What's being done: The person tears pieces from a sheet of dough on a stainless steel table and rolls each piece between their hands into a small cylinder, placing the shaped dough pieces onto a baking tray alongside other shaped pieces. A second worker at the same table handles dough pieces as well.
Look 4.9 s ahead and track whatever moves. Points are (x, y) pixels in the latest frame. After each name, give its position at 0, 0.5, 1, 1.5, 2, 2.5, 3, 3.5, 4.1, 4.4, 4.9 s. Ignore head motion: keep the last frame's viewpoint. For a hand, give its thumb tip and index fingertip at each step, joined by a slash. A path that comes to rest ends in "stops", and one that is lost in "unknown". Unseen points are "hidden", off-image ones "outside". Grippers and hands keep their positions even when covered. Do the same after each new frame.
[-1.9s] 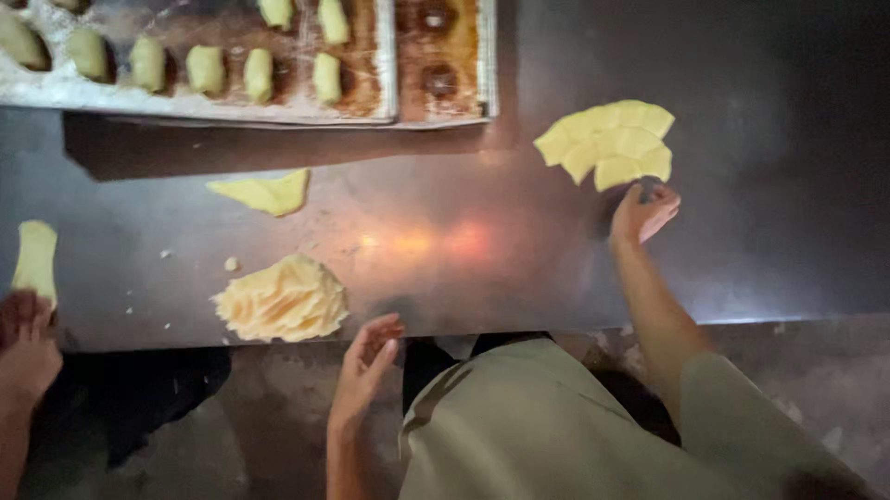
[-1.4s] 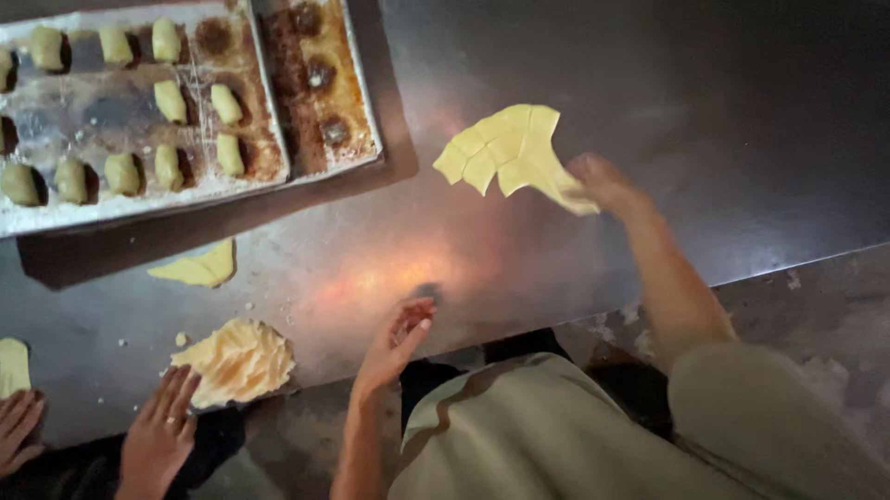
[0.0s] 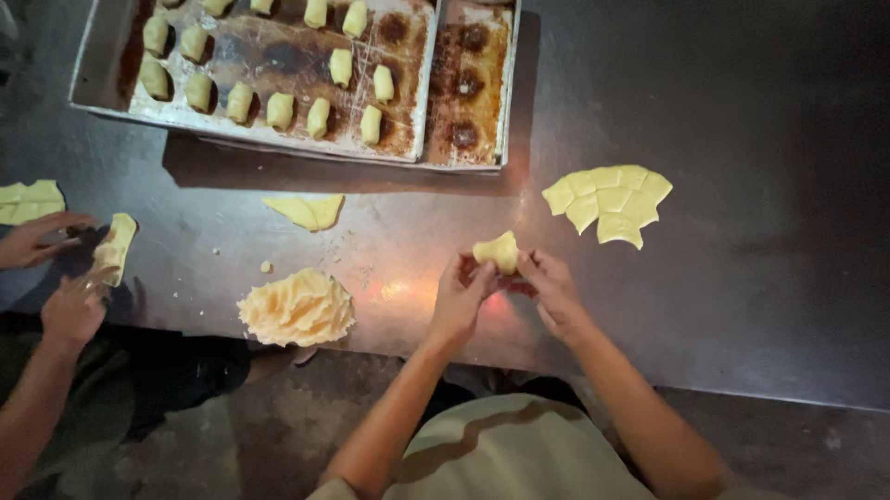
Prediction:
yellow dough piece: (496, 251) (506, 260) (477, 266) (448, 282) (469, 258) (455, 270) (455, 270) (487, 265) (489, 271) (490, 274) (497, 285)
left hand: (489, 265)/(493, 253) (504, 271)/(507, 262) (449, 237)/(469, 257) (411, 272)/(439, 281) (377, 343)/(392, 337) (333, 364)/(349, 354) (394, 332)/(408, 327) (486, 278)/(478, 251) (483, 258)/(475, 243) (477, 277)/(483, 258) (487, 288)/(490, 273)
right hand: (526, 254)/(513, 256) (506, 230)/(512, 243) (499, 213)/(483, 236) (500, 277)/(489, 266) (462, 312)/(462, 290) (315, 292)/(302, 278) (468, 254)/(457, 240) (513, 291)/(509, 277) (492, 259)/(484, 248) (515, 285)/(502, 276) (506, 283)/(498, 271)

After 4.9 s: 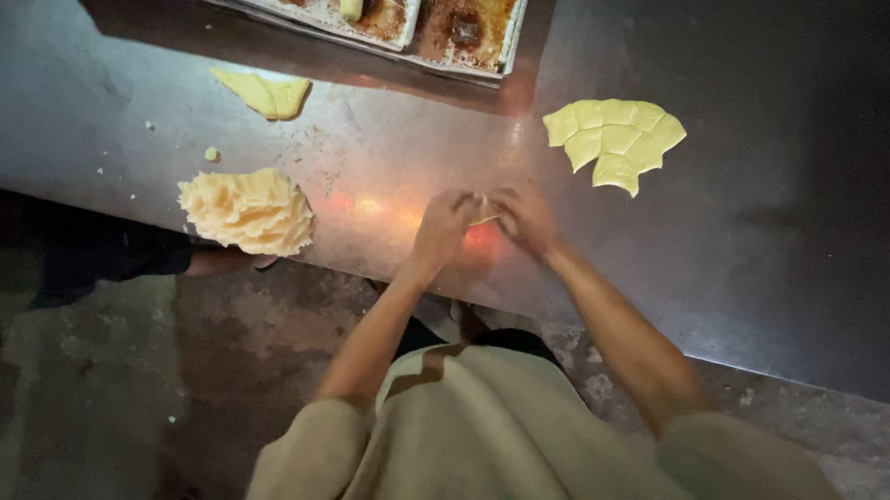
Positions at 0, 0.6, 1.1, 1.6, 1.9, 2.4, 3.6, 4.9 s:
yellow dough piece: (484, 212) (490, 222) (477, 218) (459, 216) (474, 210) (469, 225) outside outside
yellow dough piece: hidden hidden hidden hidden hidden hidden (587, 90) (723, 182)
left hand: (471, 216)/(477, 199) (484, 230)/(482, 210) (476, 230)/(466, 210) (445, 234)/(442, 213) (463, 229)/(455, 217) (461, 242)/(463, 230) (258, 292)/(260, 272) (438, 268)/(446, 255)
right hand: (493, 213)/(486, 199) (491, 230)/(490, 206) (486, 224)/(486, 204) (475, 224)/(470, 194) (484, 223)/(487, 194) (475, 225)/(471, 209) outside (709, 172)/(718, 162)

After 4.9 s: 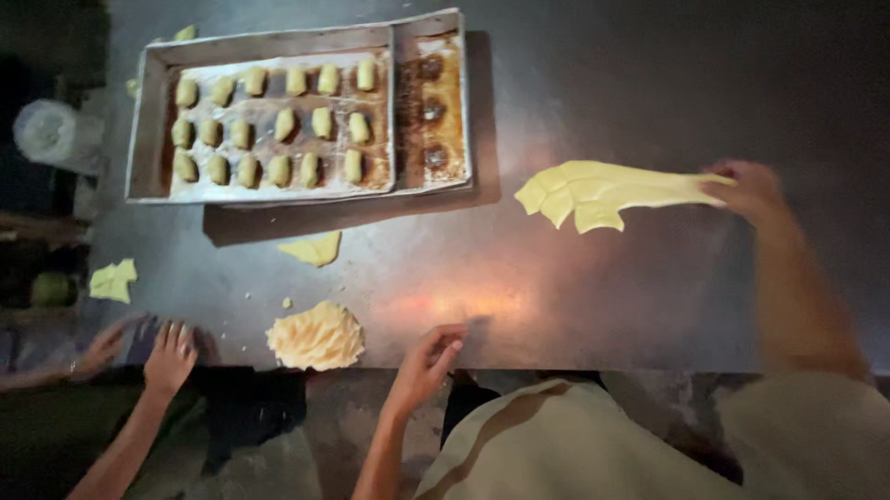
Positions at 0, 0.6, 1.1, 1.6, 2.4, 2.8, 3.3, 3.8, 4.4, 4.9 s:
yellow dough piece: (702, 189) (650, 256) (484, 266) (470, 277) (459, 283) (455, 286) (434, 162) (444, 267) (432, 273) (432, 273)
left hand: (458, 345)/(464, 332) (538, 303)/(546, 293) (484, 266)/(476, 256) (474, 287)/(476, 274) (448, 261)/(464, 269) (427, 259)/(456, 263) (397, 287)/(423, 287) (485, 316)/(471, 282) (441, 353)/(445, 341) (369, 380)/(373, 369)
right hand: (691, 184)/(698, 172) (674, 258)/(667, 238) (510, 254)/(499, 248) (485, 272)/(484, 274) (459, 231)/(473, 247) (484, 238)/(465, 252) (441, 265)/(433, 253) (486, 311)/(482, 276) (332, 313)/(320, 303) (313, 338)/(309, 333)

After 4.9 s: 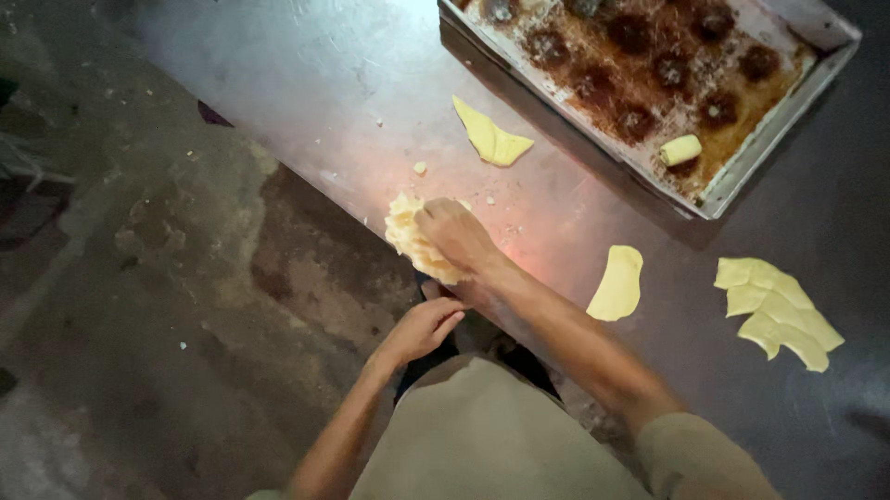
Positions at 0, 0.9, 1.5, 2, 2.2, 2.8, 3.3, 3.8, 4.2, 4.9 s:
yellow dough piece: (617, 283) (629, 293) (618, 306) (610, 313) (603, 322) (601, 326) (655, 235) (729, 121) (720, 119) (720, 119)
left hand: (460, 316)/(465, 306) (602, 298)/(618, 280) (601, 285)/(608, 264) (595, 310)/(608, 294) (572, 339)/(578, 328) (590, 327)/(590, 307) (546, 309)/(555, 287) (487, 309)/(495, 297) (528, 309)/(537, 300) (625, 351)/(628, 347)
right hand: (429, 232)/(428, 223) (621, 291)/(624, 279) (611, 310)/(611, 289) (611, 316)/(616, 300) (599, 348)/(609, 335) (597, 334)/(606, 315) (652, 244)/(667, 223) (705, 126)/(730, 129) (678, 147)/(695, 131) (755, 324)/(757, 341)

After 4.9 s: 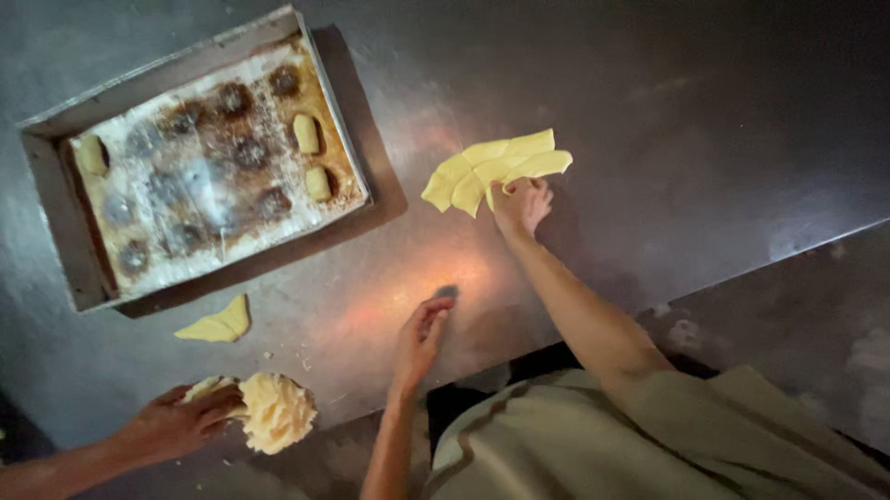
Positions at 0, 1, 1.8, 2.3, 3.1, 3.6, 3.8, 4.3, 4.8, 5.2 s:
yellow dough piece: (506, 190) (422, 303) (355, 173) (360, 295) (360, 295) (382, 281) (384, 281) (393, 289) (404, 282) (411, 292)
left hand: (440, 316)/(445, 306) (419, 308)/(409, 292) (340, 361)/(353, 344) (328, 409)/(337, 396) (332, 412)/(341, 399) (399, 302)/(387, 285) (396, 281)/(384, 269) (393, 278)/(378, 270) (405, 297)/(387, 274) (425, 324)/(413, 301)
right hand: (495, 185)/(513, 189) (424, 289)/(426, 293) (434, 209)/(429, 184) (310, 357)/(303, 343) (326, 316)/(310, 308) (423, 283)/(405, 274) (385, 262)/(376, 248) (399, 285)/(385, 276) (409, 267)/(397, 253) (439, 299)/(424, 277)

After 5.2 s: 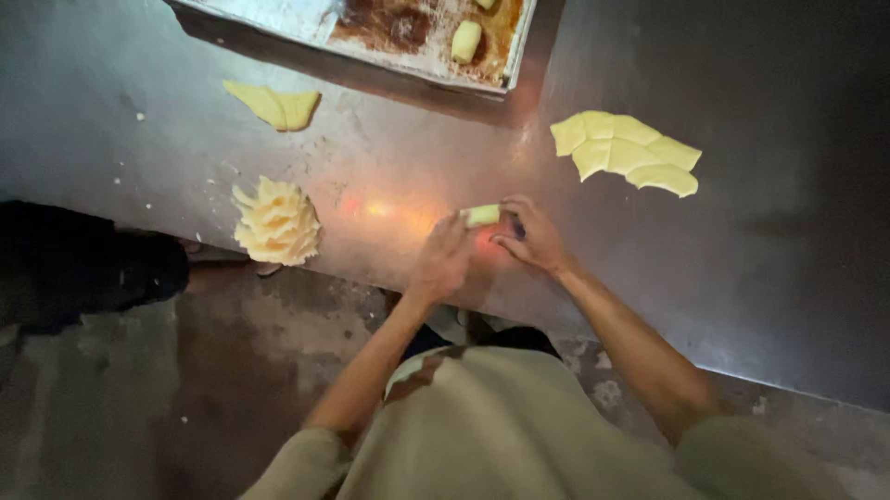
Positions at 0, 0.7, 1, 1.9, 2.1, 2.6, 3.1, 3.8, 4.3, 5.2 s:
yellow dough piece: (481, 215) (391, 94) outside (409, 24) stops
yellow dough piece: (680, 153) (680, 153) (680, 153) (670, 155) (689, 163) (727, 177) outside (481, 198) (444, 213) (452, 210)
left hand: (471, 252)/(477, 225) (366, 277)/(370, 263) (322, 273)/(328, 256) (484, 265)/(494, 256) (522, 255)/(529, 249) (649, 192)/(668, 150) (645, 194)/(672, 155) (476, 199)/(476, 214) (438, 210)/(442, 201) (400, 176)/(430, 201)
right hand: (497, 239)/(499, 210) (415, 109)/(401, 72) (375, 3)/outside (643, 153)/(663, 145) (647, 163)/(657, 145) (692, 169)/(687, 167) (865, 222)/(877, 223) (492, 212)/(481, 221) (448, 195)/(447, 206) (485, 158)/(473, 175)

